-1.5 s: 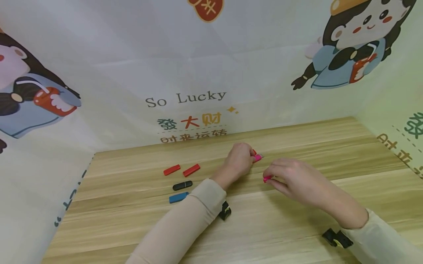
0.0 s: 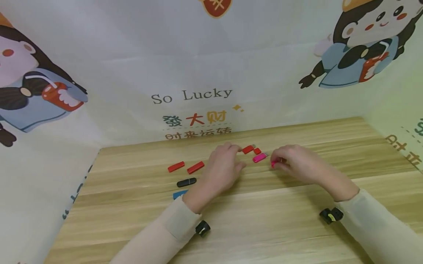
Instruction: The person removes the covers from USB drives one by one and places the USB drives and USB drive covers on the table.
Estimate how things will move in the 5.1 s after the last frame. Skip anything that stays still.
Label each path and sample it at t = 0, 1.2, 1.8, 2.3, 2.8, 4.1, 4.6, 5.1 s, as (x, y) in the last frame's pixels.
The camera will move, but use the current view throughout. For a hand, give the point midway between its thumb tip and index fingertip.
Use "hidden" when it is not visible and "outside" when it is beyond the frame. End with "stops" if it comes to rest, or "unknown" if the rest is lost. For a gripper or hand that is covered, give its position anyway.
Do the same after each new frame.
left hand: (236, 155) (211, 164) (198, 164) (191, 163) (183, 160) (174, 163) stops
right hand: (264, 164) (259, 159) (259, 158) (259, 156) (258, 156) (249, 168) stops

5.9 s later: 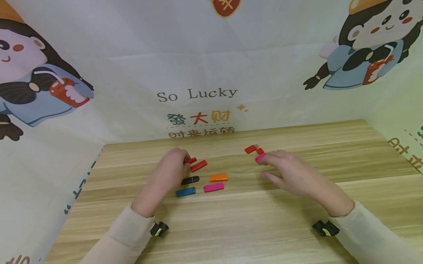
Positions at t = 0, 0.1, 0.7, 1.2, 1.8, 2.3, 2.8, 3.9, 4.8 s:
red USB drive: (190, 161) (192, 161) (211, 165) (225, 172) (235, 176) (238, 177) (238, 178) stops
red USB cap: (194, 159) (197, 160) (215, 164) (230, 170) (240, 175) (244, 176) (245, 177) stops
left hand: (187, 161) (189, 162) (205, 166) (218, 171) (228, 174) (232, 176) stops

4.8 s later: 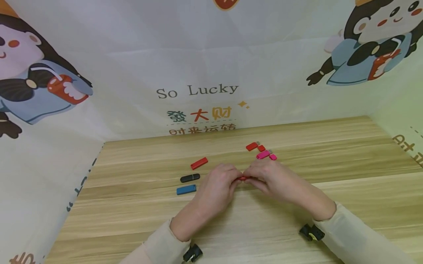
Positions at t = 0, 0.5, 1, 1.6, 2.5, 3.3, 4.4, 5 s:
red USB drive: (241, 178) (240, 179) (241, 179) (241, 179) (241, 179) (241, 180) (234, 173) (229, 163)
red USB cap: (246, 177) (246, 178) (247, 178) (247, 178) (248, 179) (249, 179) (255, 176) (260, 176)
left hand: (236, 175) (236, 175) (236, 175) (236, 175) (236, 175) (235, 175) (229, 171) (225, 162)
right hand: (237, 177) (237, 177) (237, 177) (237, 178) (237, 177) (239, 178) (247, 176) (251, 176)

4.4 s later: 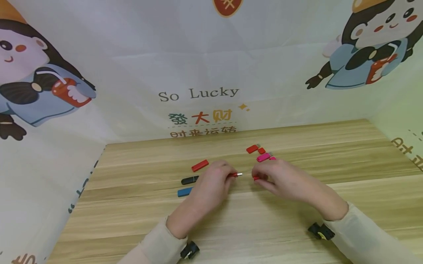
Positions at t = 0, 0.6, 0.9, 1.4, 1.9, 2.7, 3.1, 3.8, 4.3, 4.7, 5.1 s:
red USB drive: (235, 175) (230, 165) (231, 159) (233, 153) (236, 151) (239, 153) stops
red USB cap: (256, 177) (260, 178) (262, 179) (263, 181) (264, 184) (265, 186) (266, 186) (265, 186) (264, 179) (261, 172) (258, 166)
left hand: (229, 173) (225, 164) (226, 159) (227, 153) (229, 150) (232, 151) (233, 151) (233, 150) (230, 145) (228, 146) (225, 150)
right hand: (247, 178) (251, 177) (252, 178) (253, 180) (254, 183) (255, 184) (255, 185) (255, 185) (254, 179) (253, 172) (250, 166)

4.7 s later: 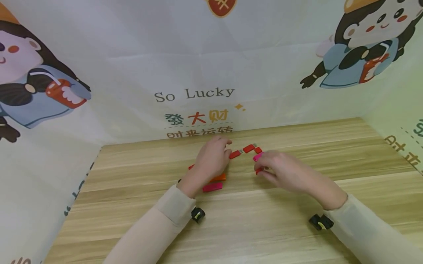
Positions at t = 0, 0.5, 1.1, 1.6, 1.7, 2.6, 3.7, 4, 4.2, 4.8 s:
red USB cap: (258, 172) (255, 166) (248, 156) (246, 155) stops
left hand: (225, 145) (221, 150) (215, 162) (211, 171) (211, 173) (211, 175) (211, 175) (210, 174) (209, 173) (211, 169)
right hand: (250, 171) (247, 165) (243, 156) (239, 154) (239, 155) (236, 155) (237, 154) (239, 153) (240, 152) (245, 155)

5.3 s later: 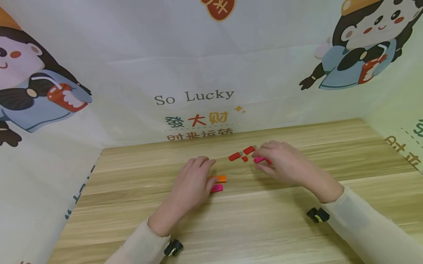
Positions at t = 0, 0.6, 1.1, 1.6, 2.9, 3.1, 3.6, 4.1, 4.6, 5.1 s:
orange USB drive: (219, 179) (219, 179) (221, 178) (221, 177) (221, 173) (222, 172) (224, 170) (228, 170) (234, 170) (237, 171)
left hand: (211, 167) (213, 170) (214, 174) (213, 175) (215, 173) (215, 171) (217, 169) (221, 169) (227, 169) (229, 170)
right hand: (247, 161) (251, 166) (253, 170) (254, 173) (250, 171) (249, 170) (247, 169) (242, 167) (237, 167) (233, 169)

